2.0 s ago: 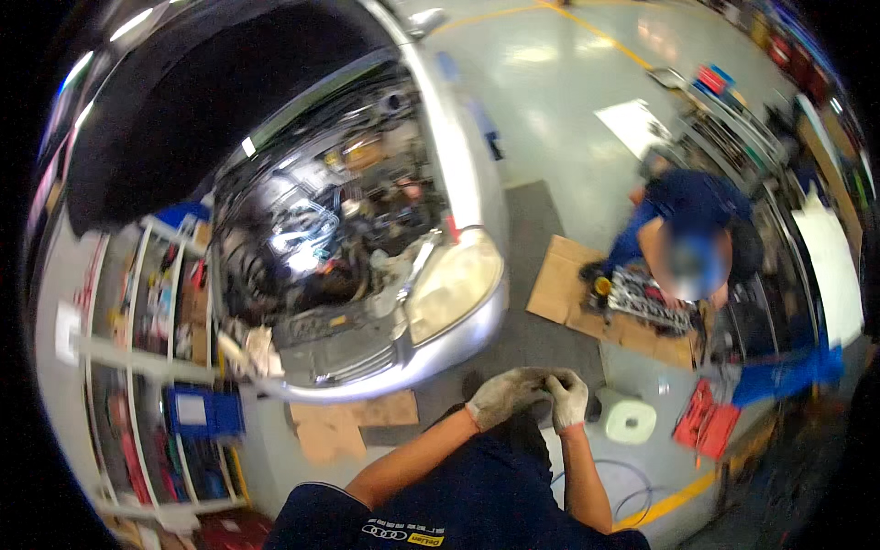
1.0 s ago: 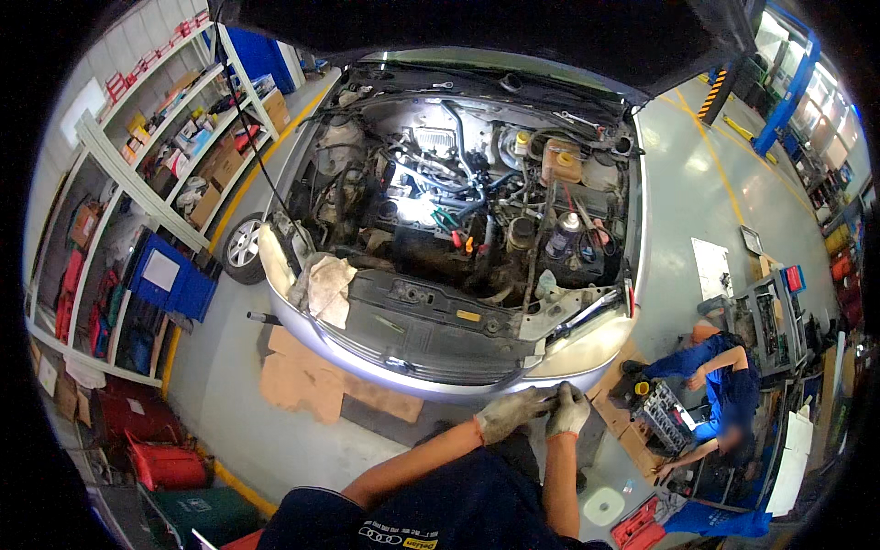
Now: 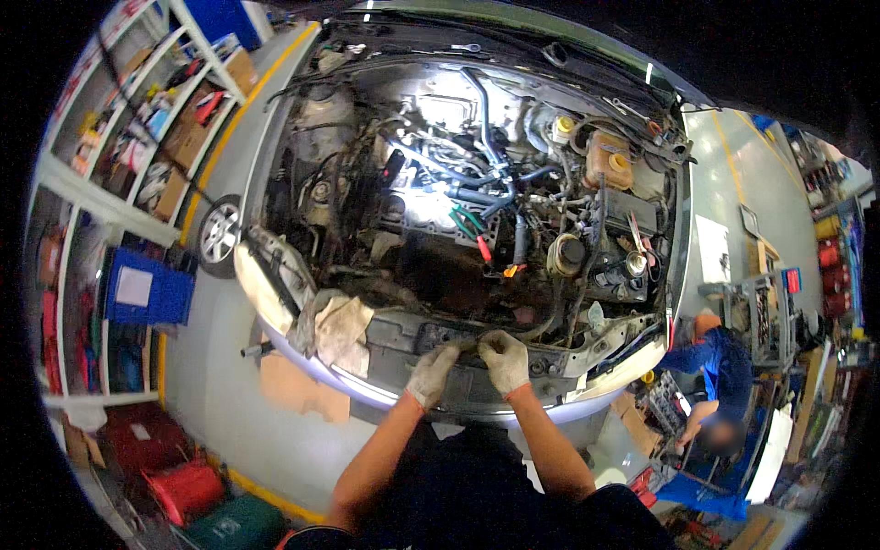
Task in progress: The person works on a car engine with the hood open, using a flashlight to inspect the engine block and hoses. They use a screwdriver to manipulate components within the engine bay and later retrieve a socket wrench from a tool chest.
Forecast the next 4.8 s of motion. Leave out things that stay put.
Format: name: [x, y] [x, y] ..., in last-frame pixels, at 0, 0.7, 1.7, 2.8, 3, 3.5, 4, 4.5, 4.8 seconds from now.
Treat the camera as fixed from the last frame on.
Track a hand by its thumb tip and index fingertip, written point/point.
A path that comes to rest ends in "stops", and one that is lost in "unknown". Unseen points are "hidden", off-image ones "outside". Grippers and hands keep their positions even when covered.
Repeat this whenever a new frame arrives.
green and red pliers: [474, 234] [464, 228] [501, 210] [398, 324] [376, 337] [386, 359] [391, 369] [469, 405] [471, 462]
branched black rubber hose: [492, 168] [492, 168] [492, 168] [492, 168] [492, 168] [507, 184] [534, 210] [592, 486] outside
left hand: [448, 345]/[455, 340] [400, 294]/[394, 298] [398, 296]/[393, 302] [389, 304]/[405, 298] [377, 316]/[383, 317] [388, 349]/[393, 342] [390, 358]/[395, 343] [484, 402]/[486, 393] [496, 461]/[499, 457]
right hand: [479, 345]/[481, 340] [466, 236]/[484, 229] [495, 225]/[504, 223] [419, 338]/[430, 339] [488, 216]/[494, 216] [510, 205]/[518, 206] [550, 251]/[553, 254] [558, 490]/[550, 491] outside

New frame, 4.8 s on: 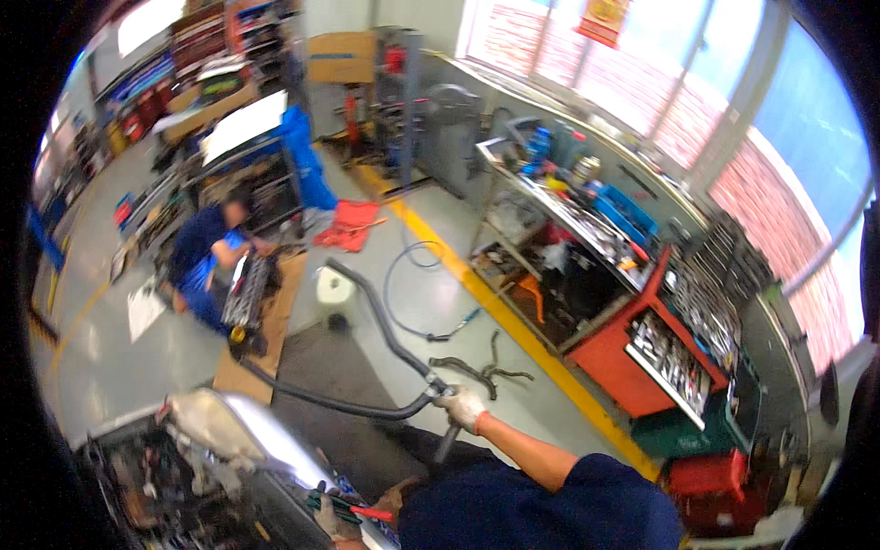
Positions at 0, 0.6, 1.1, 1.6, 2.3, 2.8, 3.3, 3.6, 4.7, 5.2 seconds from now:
green and red pliers: [341, 509] [480, 383] [508, 357] [565, 295] hidden hidden hidden hidden hidden hidden
branched black rubber hose: [413, 374] [641, 262] [642, 243] [645, 240] hidden hidden hidden hidden hidden hidden
left hand: [321, 494]/[322, 486] [468, 371]/[470, 374] [508, 341]/[503, 340] [562, 303]/[555, 304] [482, 358]/[469, 359] [504, 509]/[506, 511] [427, 506]/[426, 505] outside outside outside
right hand: [432, 401]/[442, 407] [628, 286]/[627, 291] [653, 266]/[661, 266] [564, 291]/[549, 294] [599, 214]/[596, 211] [549, 257]/[553, 251] [443, 404]/[441, 405] [434, 393]/[436, 397] [234, 537]/[229, 523] [233, 536]/[228, 522]

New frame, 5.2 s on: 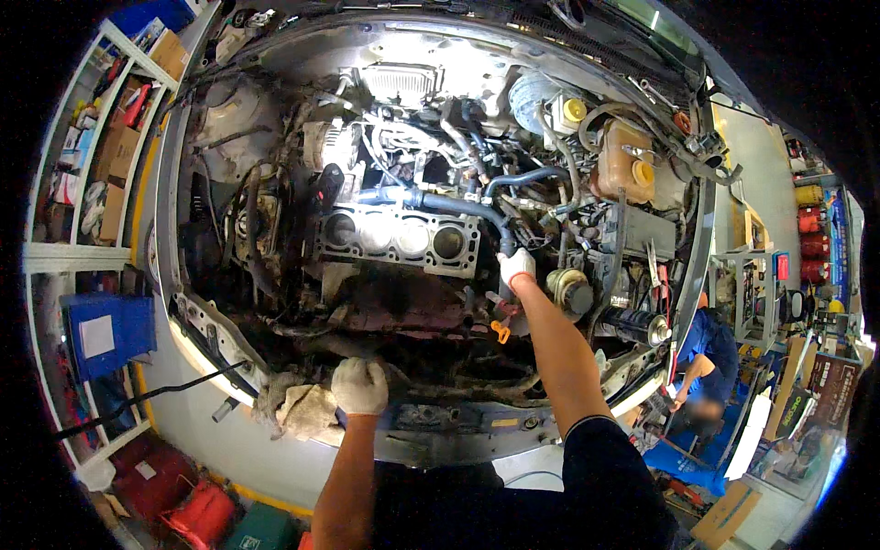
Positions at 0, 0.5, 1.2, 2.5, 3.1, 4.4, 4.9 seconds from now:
red-handled hose clamp pliers: [672, 373] [672, 373] [672, 373] [669, 351] [552, 414] [398, 169] [389, 173]
left hand: [370, 364]/[366, 369] [373, 362]/[369, 368] [370, 362]/[365, 369] [360, 338]/[352, 341] [388, 298]/[382, 297] [395, 188]/[404, 185] [395, 178]/[405, 177]
right hand: [496, 253]/[514, 256] [495, 251]/[518, 249] [507, 294]/[520, 283] [663, 352]/[674, 353] [553, 404]/[540, 405] [408, 162]/[414, 161] [407, 177]/[417, 176]

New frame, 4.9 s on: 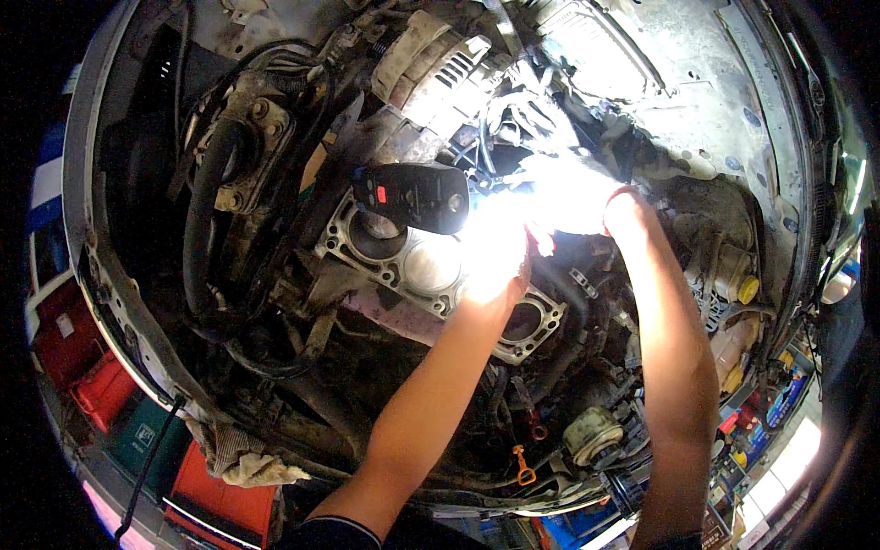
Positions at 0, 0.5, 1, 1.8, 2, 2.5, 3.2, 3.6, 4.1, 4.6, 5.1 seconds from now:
red-handled hose clamp pliers: [512, 186] [503, 187] [503, 184] [505, 188] [506, 190] [501, 175] [479, 173] [483, 177] [502, 180] [505, 179] [508, 184]
left hand: [517, 200]/[531, 210] [511, 197]/[517, 197] [511, 196]/[518, 195] [427, 266]/[423, 245] [431, 241]/[420, 215] [434, 246]/[426, 209] [436, 247]/[424, 214] [440, 253]/[423, 215] [437, 251]/[423, 214] [428, 246]/[422, 218] [424, 241]/[417, 217]
right hand: [528, 201]/[536, 198] [509, 219]/[530, 207] [505, 210]/[531, 198] [517, 196]/[532, 190] [521, 201]/[540, 201] [525, 187]/[530, 178] [488, 185]/[500, 174] [495, 186]/[506, 182] [526, 189]/[529, 185] [527, 190]/[529, 194] [512, 210]/[521, 218]

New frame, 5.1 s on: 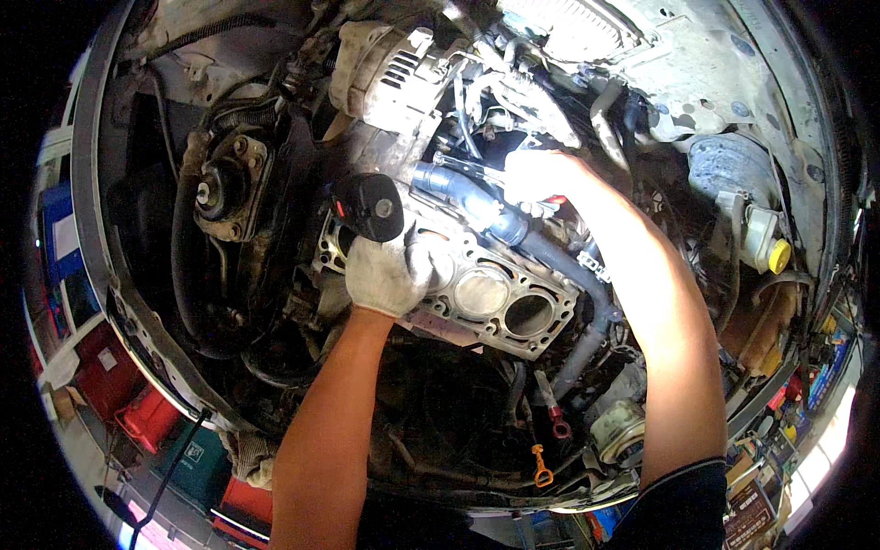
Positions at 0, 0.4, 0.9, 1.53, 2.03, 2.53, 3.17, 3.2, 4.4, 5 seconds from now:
red-handled hose clamp pliers: [488, 173] [467, 161] [465, 161] [465, 164] [456, 162] [469, 165] [465, 165] [467, 165] [461, 167] [473, 166]
right hand: [507, 198]/[518, 205] [502, 175]/[508, 180] [481, 169]/[485, 175] [498, 177]/[500, 178] [489, 174]/[492, 171] [498, 180]/[499, 178] [496, 186]/[503, 188] [494, 185]/[504, 188] [484, 180]/[493, 184] [479, 181]/[503, 188]

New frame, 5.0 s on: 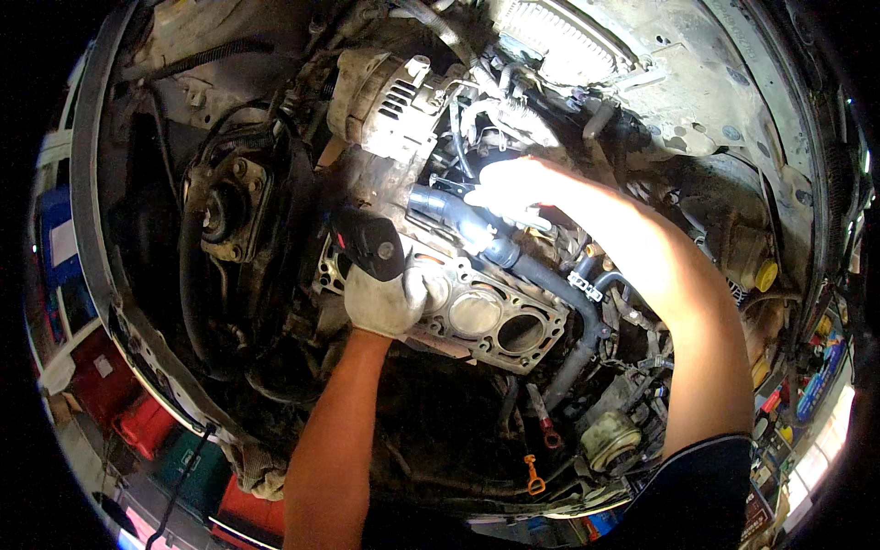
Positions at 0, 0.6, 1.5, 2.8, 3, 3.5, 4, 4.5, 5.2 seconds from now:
red-handled hose clamp pliers: [465, 188] [468, 194] [520, 236] [473, 220] [483, 219] [482, 212] [481, 205] [487, 201] [478, 204]
left hand: [413, 268]/[406, 246] [404, 276]/[403, 252] [434, 222]/[438, 201] [407, 195]/[407, 187] [417, 186]/[421, 175] [430, 211]/[434, 186] [464, 248]/[460, 249] [479, 252]/[475, 254] [464, 250]/[465, 251]
right hand: [471, 204]/[494, 210] [483, 223]/[497, 220] [502, 212]/[509, 209] [466, 207]/[465, 205] [471, 204]/[468, 201] [471, 200]/[466, 195] [483, 216]/[481, 217] [496, 228]/[508, 231] [489, 229]/[493, 235]

